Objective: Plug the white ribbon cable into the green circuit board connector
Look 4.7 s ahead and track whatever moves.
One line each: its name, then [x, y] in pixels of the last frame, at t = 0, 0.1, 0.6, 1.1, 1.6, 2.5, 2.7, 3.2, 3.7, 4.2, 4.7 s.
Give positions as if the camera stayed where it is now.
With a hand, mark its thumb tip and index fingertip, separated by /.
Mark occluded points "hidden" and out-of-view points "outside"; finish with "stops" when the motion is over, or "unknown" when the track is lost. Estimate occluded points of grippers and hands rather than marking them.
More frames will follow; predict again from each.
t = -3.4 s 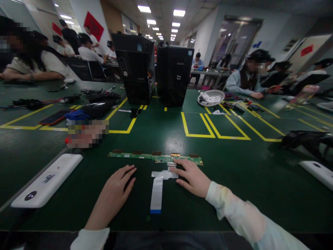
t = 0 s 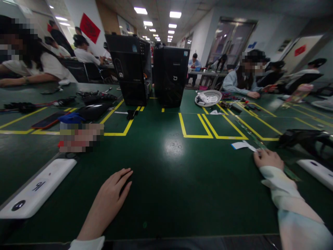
white ribbon cable: [244, 145] [241, 144] [192, 148] [151, 188] [147, 194] stops
long green circuit board: [261, 145] [261, 145] [261, 145] [261, 145] [261, 145] [259, 143] [258, 146] [245, 157] [201, 151] [160, 154] [154, 155]
right hand: [255, 151]/[257, 151] [251, 150]/[252, 150] [205, 151]/[201, 146] [172, 184]/[163, 174] [187, 158]/[184, 146] [249, 145]/[258, 145] [250, 149]/[259, 148] [248, 170]/[248, 162] [211, 168]/[206, 159] [171, 172]/[166, 162] [176, 174]/[170, 163]

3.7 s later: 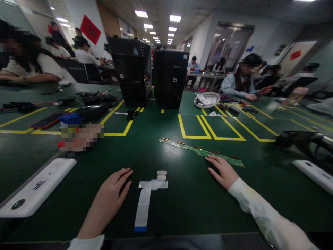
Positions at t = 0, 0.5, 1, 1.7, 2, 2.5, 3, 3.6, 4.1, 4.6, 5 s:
white ribbon cable: [146, 194] [146, 194] [146, 194] [146, 194] [159, 184] [156, 184] [158, 181] [156, 180] [156, 180] [154, 181] [164, 177]
long green circuit board: [199, 151] [159, 153] [154, 155] [149, 157] [150, 157] [152, 160] stops
left hand: [130, 183]/[131, 171] [130, 183]/[132, 171] [130, 184]/[132, 171] [133, 183]/[133, 171] [153, 189]/[158, 177] [168, 194]/[171, 177] [174, 191]/[174, 174] [175, 189]/[174, 174] [175, 187]/[173, 172] [178, 185]/[173, 171] [163, 185]/[163, 169]
right hand: [209, 168]/[205, 159] [170, 172]/[165, 162] [175, 174]/[169, 163] [181, 170]/[176, 159] [178, 169]/[174, 158] [178, 178]/[174, 163] stops

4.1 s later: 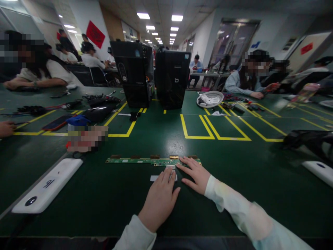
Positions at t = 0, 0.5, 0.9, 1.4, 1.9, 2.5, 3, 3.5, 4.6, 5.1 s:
white ribbon cable: [158, 180] [157, 181] [167, 178] [167, 178] [160, 188] [237, 198] [244, 171] [249, 152] [247, 148] [186, 150]
long green circuit board: [153, 161] [155, 163] [154, 162] [154, 161] [156, 163] [235, 175] [253, 162] [267, 153] [262, 145] [262, 145]
left hand: [178, 187]/[176, 173] [180, 185]/[176, 171] [165, 186]/[165, 170] [127, 184]/[128, 173] [131, 181]/[131, 170] stops
right hand: [182, 180]/[177, 165] [182, 180]/[176, 165] [181, 180]/[176, 164] [182, 178]/[176, 166] [177, 186]/[171, 173] [257, 208]/[248, 190] unknown

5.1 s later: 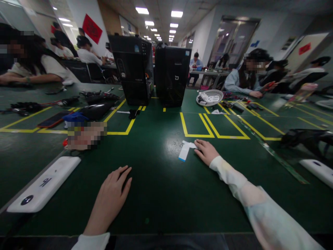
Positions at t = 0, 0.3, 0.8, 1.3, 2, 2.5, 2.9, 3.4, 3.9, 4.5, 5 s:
white ribbon cable: [186, 148] [158, 172] [152, 183] stops
long green circuit board: [263, 143] [263, 143] [263, 143] [263, 143] [262, 143] [251, 148] [241, 152] [218, 149] [176, 148] [161, 153] [161, 152]
left hand: [131, 179]/[130, 168] [131, 179]/[130, 168] [131, 179]/[130, 168] [130, 179]/[130, 168] [131, 179]/[130, 168] [131, 179]/[130, 168] [131, 180]/[130, 168] [131, 179]/[130, 168] [131, 179]/[130, 168] [131, 179]/[130, 168] [146, 180]/[149, 166]
right hand: [195, 150]/[193, 143] [169, 172]/[166, 159] [164, 183]/[160, 167] [185, 158]/[179, 148] [256, 147]/[261, 145] unknown

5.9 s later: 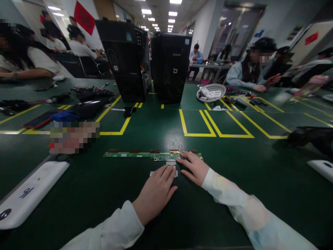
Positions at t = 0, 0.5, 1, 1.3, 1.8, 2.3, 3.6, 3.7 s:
white ribbon cable: [159, 174] [158, 174] [157, 174] [157, 174] [158, 175] [158, 181] [161, 182] [166, 184]
long green circuit board: [153, 156] [153, 155] [153, 156] [153, 155] [153, 156] [153, 156] [156, 157] [161, 158]
left hand: [175, 186]/[176, 170] [177, 187]/[176, 170] [177, 185]/[177, 169] [177, 185]/[177, 169] [175, 183]/[178, 167] [128, 197]/[131, 179] [124, 184]/[123, 170] [124, 184]/[123, 170]
right hand: [181, 171]/[176, 160] [181, 171]/[176, 160] [182, 172]/[176, 161] [182, 172]/[176, 161] [181, 172]/[176, 160] [181, 171]/[176, 159] [175, 184]/[169, 168] [181, 184]/[174, 170]

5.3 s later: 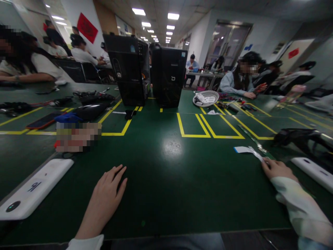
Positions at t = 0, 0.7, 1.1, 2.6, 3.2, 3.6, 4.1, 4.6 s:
white ribbon cable: [247, 150] [247, 152] [246, 151] [145, 190] stops
long green circuit board: [261, 148] [259, 146] [259, 146] [259, 146] [259, 146] [260, 145] [256, 155] [236, 154]
right hand: [261, 160]/[263, 159] [259, 159]/[263, 159] [250, 157]/[253, 156] [159, 190]/[149, 181] [230, 140]/[237, 136] [248, 146]/[258, 148] [249, 158]/[248, 155] [232, 167]/[230, 155]

